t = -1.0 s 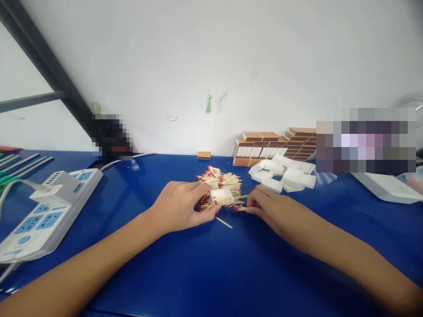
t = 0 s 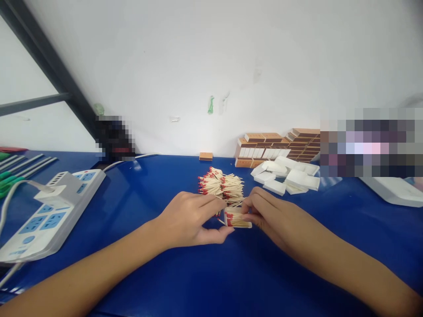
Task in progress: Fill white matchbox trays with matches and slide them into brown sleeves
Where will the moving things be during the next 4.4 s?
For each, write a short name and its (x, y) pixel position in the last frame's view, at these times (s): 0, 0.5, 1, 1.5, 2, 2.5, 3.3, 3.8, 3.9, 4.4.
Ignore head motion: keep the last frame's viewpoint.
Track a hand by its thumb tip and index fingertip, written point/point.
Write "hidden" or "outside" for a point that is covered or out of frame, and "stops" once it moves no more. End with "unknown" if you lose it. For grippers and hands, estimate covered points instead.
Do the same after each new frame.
white matchbox tray: (238, 217) (234, 219) (233, 212) (235, 217) (238, 218) (237, 219) (233, 223) (232, 216) (227, 202) (222, 196)
left hand: (231, 229)/(226, 209) (230, 230)/(225, 211) (228, 222)/(222, 206) (230, 229)/(226, 210) (231, 228)/(225, 211) (231, 230)/(225, 208) (236, 236)/(227, 217) (232, 227)/(225, 208) (225, 213)/(219, 196) (223, 207)/(216, 189)
right hand: (244, 212)/(247, 216) (243, 221)/(243, 223) (246, 218)/(242, 217) (247, 216)/(243, 216) (245, 213)/(244, 205) (243, 216)/(241, 216) (242, 221)/(241, 226) (243, 214)/(242, 216) (242, 214)/(242, 216) (241, 222)/(244, 226)

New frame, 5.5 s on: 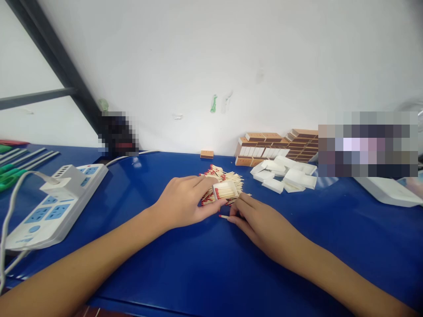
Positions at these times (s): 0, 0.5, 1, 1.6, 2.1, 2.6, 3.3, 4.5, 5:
white matchbox tray: (223, 190) (224, 192) (234, 209) (221, 180) (223, 184) (226, 190) (225, 193) (233, 202) (229, 199)
loose red-tipped match: (225, 217) (229, 219) (234, 206) hidden hidden hidden hidden hidden hidden
small bunch of red-tipped matches: hidden hidden hidden hidden (237, 203) (236, 205) (238, 203) (246, 203) hidden
left hand: (223, 200)/(218, 184) (222, 201)/(216, 189) (233, 221)/(227, 201) (222, 191)/(216, 175) (224, 195)/(215, 179) (226, 200)/(217, 187) (225, 205)/(217, 189) (233, 215)/(227, 198) (227, 209)/(221, 193)
right hand: (231, 216)/(233, 220) (234, 217)/(238, 221) (244, 204)/(245, 207) (251, 196)/(248, 196) (240, 204)/(236, 203) (243, 204)/(246, 209) (247, 200)/(250, 205) (252, 196)/(250, 198) (247, 204)/(249, 209)

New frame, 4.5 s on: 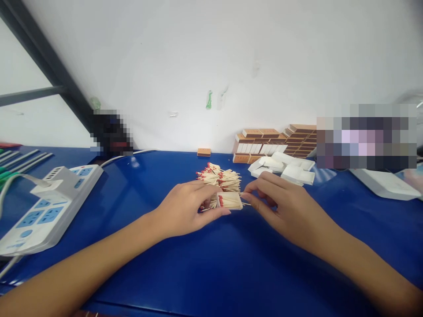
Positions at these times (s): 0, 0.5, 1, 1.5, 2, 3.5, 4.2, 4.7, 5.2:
white matchbox tray: (229, 201) (226, 197) (229, 202) (229, 206) (229, 206) (231, 205) (221, 184) (225, 191) (231, 204)
left hand: (230, 214)/(224, 197) (224, 208)/(218, 192) (229, 215)/(221, 196) (233, 220)/(228, 198) (233, 220)/(226, 198) (234, 216)/(230, 196) (220, 194)/(217, 180) (225, 204)/(221, 187) (233, 217)/(228, 195)
right hand: (249, 194)/(247, 196) (244, 202)/(247, 207) (244, 197)/(245, 201) (239, 206)/(240, 208) (240, 208)/(240, 210) (243, 205)/(238, 205) (249, 196)/(249, 200) (252, 189)/(254, 194) (242, 202)/(241, 203)

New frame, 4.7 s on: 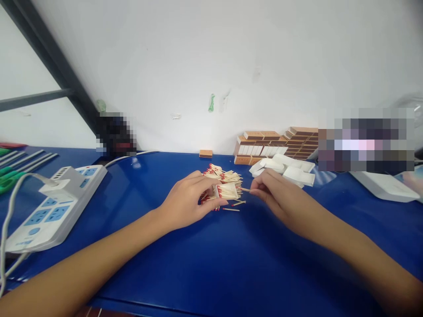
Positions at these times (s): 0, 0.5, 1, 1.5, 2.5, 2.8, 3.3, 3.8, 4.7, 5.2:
white matchbox tray: (227, 191) (233, 204) (234, 204) (234, 202) (238, 207) (234, 198) (226, 186) (234, 197) (233, 198) (231, 193)
left hand: (227, 203)/(223, 187) (235, 216)/(230, 195) (235, 216)/(231, 195) (232, 210)/(228, 192) (239, 218)/(235, 198) (233, 208)/(228, 190) (225, 196)/(222, 182) (234, 210)/(230, 190) (235, 212)/(228, 194) (230, 201)/(224, 187)
right hand: (254, 189)/(256, 194) (243, 202)/(243, 203) (245, 202)/(243, 202) (247, 199)/(243, 199) (247, 196)/(248, 200) (250, 194)/(249, 195) (241, 210)/(242, 216) (247, 196)/(245, 199) (250, 192)/(252, 197) (242, 198)/(254, 201)

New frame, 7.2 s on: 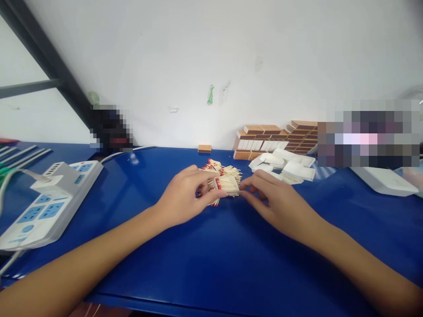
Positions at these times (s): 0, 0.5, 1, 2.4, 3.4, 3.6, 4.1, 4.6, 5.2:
white matchbox tray: (227, 184) (224, 182) (224, 181) (223, 177) (223, 177) (225, 177) (224, 176) hidden hidden
brown matchbox sleeve: hidden hidden hidden hidden hidden (259, 159) (246, 173) (230, 190) (217, 143)
left hand: (226, 192)/(219, 185) (224, 191)/(219, 180) (225, 191)/(218, 180) (224, 188)/(222, 173) (222, 187)/(221, 170) (222, 188)/(221, 167) (223, 189)/(223, 167) (237, 213)/(232, 176) (216, 146)/(212, 145)
right hand: (246, 192)/(243, 192) (238, 193)/(239, 196) (255, 179)/(255, 182) (329, 124)/(331, 133) unknown

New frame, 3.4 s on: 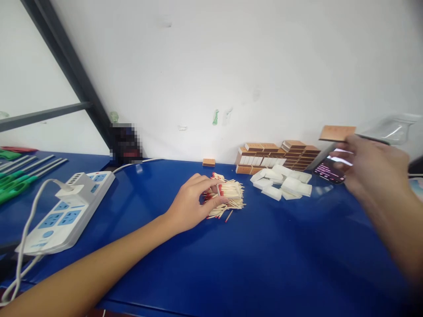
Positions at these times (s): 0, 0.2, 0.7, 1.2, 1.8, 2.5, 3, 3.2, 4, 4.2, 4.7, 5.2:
brown matchbox sleeve: hidden (260, 175) (249, 188) (235, 202) (222, 158) (228, 163) stops
white matchbox tray: hidden hidden hidden hidden (265, 174) (265, 174) (265, 174) (266, 178) (258, 209) (238, 236) (235, 247) (241, 267)
left hand: (228, 200)/(226, 184) (228, 201)/(227, 182) (229, 201)/(228, 182) (241, 224)/(237, 190) (220, 161)/(217, 159) (218, 164)/(216, 160) (216, 164)/(211, 158) (209, 165)/(203, 162) (224, 210)/(223, 198) (235, 248)/(233, 218) (230, 262)/(221, 241) (238, 290)/(220, 260)

